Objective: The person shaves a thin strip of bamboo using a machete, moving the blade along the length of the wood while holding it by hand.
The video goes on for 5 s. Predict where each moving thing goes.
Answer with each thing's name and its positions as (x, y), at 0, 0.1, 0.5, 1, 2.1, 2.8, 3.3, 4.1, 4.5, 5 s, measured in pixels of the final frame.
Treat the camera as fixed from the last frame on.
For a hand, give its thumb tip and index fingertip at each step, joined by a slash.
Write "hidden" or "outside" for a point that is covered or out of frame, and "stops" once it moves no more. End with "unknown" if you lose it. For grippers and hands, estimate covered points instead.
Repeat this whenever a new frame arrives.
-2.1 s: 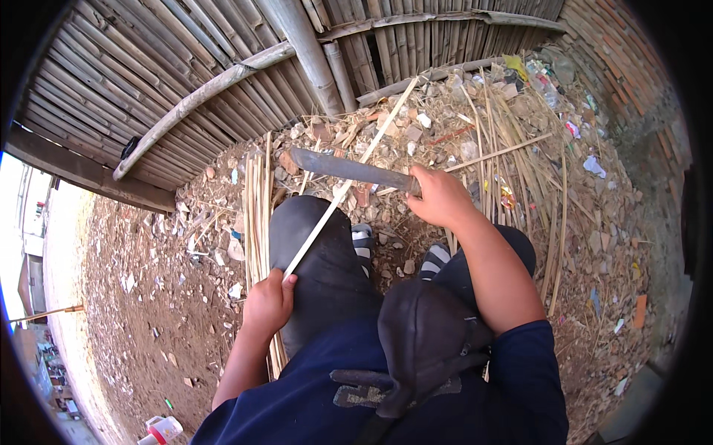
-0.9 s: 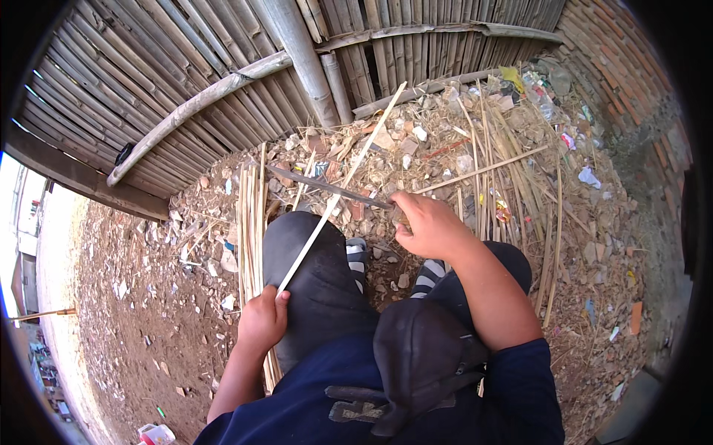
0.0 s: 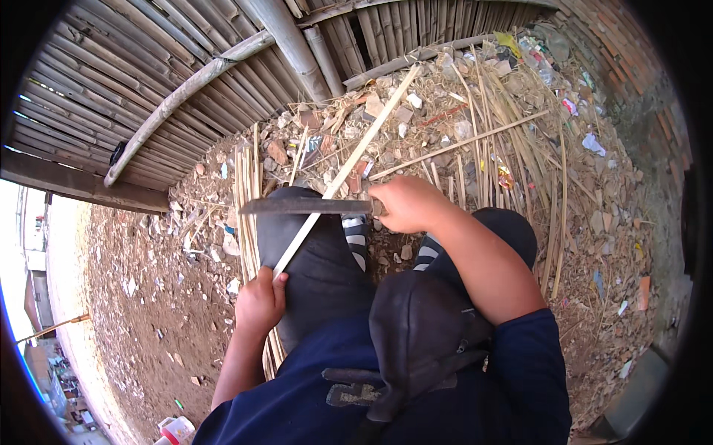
machete: (321, 206) (339, 165) (341, 157) (352, 149) (386, 129) (348, 171) (331, 181) (321, 188) (338, 203) (321, 190)
thin pale bamboo strip: (345, 171) (342, 173) (343, 173) (343, 171) (346, 169) (348, 161) (342, 171) (316, 167) (358, 183) (349, 185)
left hand: (283, 274)/(269, 283) (282, 274)/(269, 283) (281, 273)/(268, 282) (282, 271)/(267, 281) (278, 267)/(266, 278) (275, 262)/(263, 273) (268, 275)/(255, 284) (270, 285)/(262, 296) (301, 278)/(293, 286) (297, 275)/(290, 283)
right hand: (386, 209)/(386, 199) (387, 194)/(392, 185) (394, 193)/(391, 181) (396, 194)/(402, 183) (408, 173)/(411, 160) (397, 195)/(401, 177) (386, 199)/(384, 187) (383, 209)/(378, 183) (392, 214)/(390, 195) (373, 202)/(372, 184)

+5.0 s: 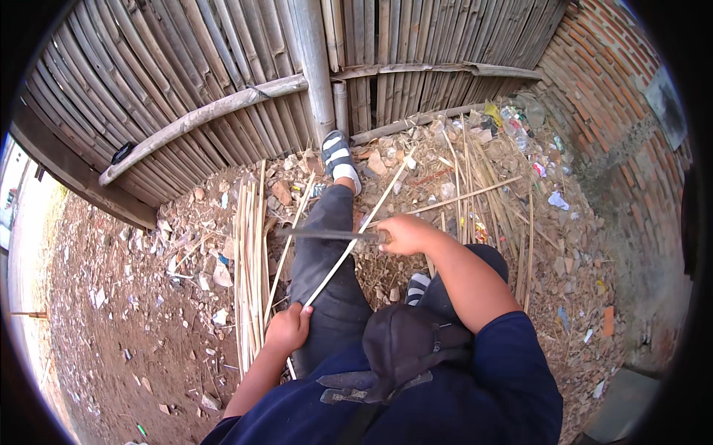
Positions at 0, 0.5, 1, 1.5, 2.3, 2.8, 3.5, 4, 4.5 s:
machete: (336, 235) (347, 223) (364, 212) (376, 201) (366, 216) (370, 208) (366, 210) (369, 209) (377, 188)
thin pale bamboo strip: (361, 233) (358, 222) (372, 220) (373, 222) (373, 226) (369, 227) (374, 223) stops
right hand: (383, 248)/(381, 233) (388, 251)/(386, 238) (404, 242)/(400, 231) (407, 232)/(407, 222) (404, 242)/(400, 229) (405, 241)/(402, 227) (405, 238)/(403, 224) (405, 236)/(402, 225) (404, 230)/(405, 217)

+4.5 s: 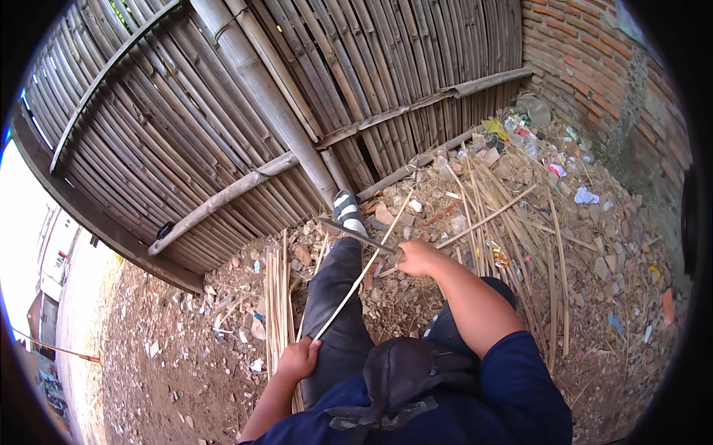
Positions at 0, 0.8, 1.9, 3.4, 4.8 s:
machete: (362, 238) (344, 296) (350, 267) stops
right hand: (393, 272)/(397, 259) (388, 299)/(382, 289) (391, 284)/(390, 273) stops

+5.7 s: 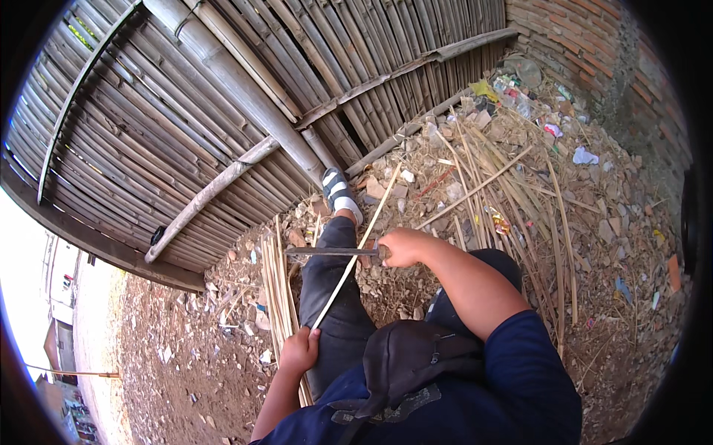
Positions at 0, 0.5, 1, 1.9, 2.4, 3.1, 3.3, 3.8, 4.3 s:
machete: (343, 251) (344, 251) (348, 241) (344, 265) (341, 273) (349, 230) (360, 200) (360, 265) (362, 323)
thin pale bamboo strip: (359, 249) (358, 249) (360, 250) (363, 253) (367, 253) (358, 246) (360, 247) (378, 237) (403, 245)
left hand: (317, 331)/(308, 339) (316, 331)/(308, 340) (317, 331)/(309, 340) (318, 333)/(309, 340) (316, 333)/(308, 341) (315, 332)/(309, 341) (316, 332)/(309, 341) (314, 342)/(308, 349) (316, 363)/(304, 367)
right hand: (387, 267)/(381, 248) (387, 267)/(381, 249) (394, 257)/(388, 243) (392, 267)/(389, 256) (389, 275)/(386, 265) (389, 257)/(391, 244) (393, 237)/(399, 221) (421, 285)/(425, 266) (447, 344)/(454, 330)

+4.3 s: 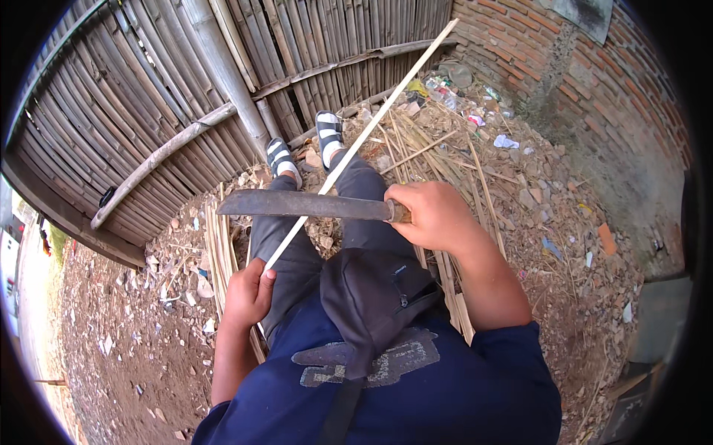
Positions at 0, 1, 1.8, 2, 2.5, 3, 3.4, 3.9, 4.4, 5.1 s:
machete: (321, 206) (398, 132) (401, 128) (351, 190) (356, 188) (354, 191) (344, 200) (344, 194) (344, 192) (393, 143)
thin pale bamboo strip: (350, 154) (381, 164) (370, 172) (392, 171) (393, 173) (387, 172) (395, 172) (383, 163) (386, 168) (377, 167)
left hand: (274, 269)/(262, 281) (296, 254)/(280, 257) (280, 257)/(265, 258) (291, 254)/(276, 253) (290, 254)/(275, 254) (288, 256)/(274, 258) (294, 257)/(281, 257) (293, 255)/(281, 263) (299, 254)/(286, 262) (291, 247)/(279, 249)
right hand: (393, 220)/(397, 205) (428, 181)/(439, 178) (429, 178)/(435, 174) (407, 199)/(414, 193) (416, 199)/(422, 194) (410, 205)/(413, 195) (405, 207)/(406, 196) (395, 203)/(405, 196) (395, 205)/(403, 194) (425, 180)/(432, 176)

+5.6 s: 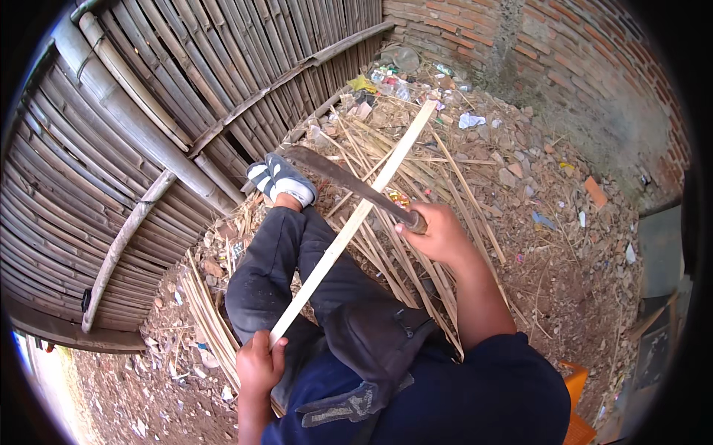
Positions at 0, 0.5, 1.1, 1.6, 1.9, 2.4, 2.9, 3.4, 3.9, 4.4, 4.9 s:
machete: (359, 187) (364, 190) (320, 264) (323, 276) (366, 181) (351, 211) (368, 191) (341, 223) (325, 272) (323, 288) (337, 253)
thin pale bamboo strip: (354, 224) (359, 217) (369, 216) (368, 226) (347, 222) (348, 233) (358, 224) (352, 220) (363, 233) (373, 228) (343, 217)
right hand: (396, 238)/(406, 230) (397, 243)/(406, 236) (381, 262)/(386, 254) (380, 269)/(388, 260) (394, 233)/(405, 229) (394, 247)/(404, 240) (405, 230)/(414, 226) (390, 248)/(400, 241) (386, 268)/(390, 259) (381, 279)/(385, 268) (387, 267)/(397, 258)

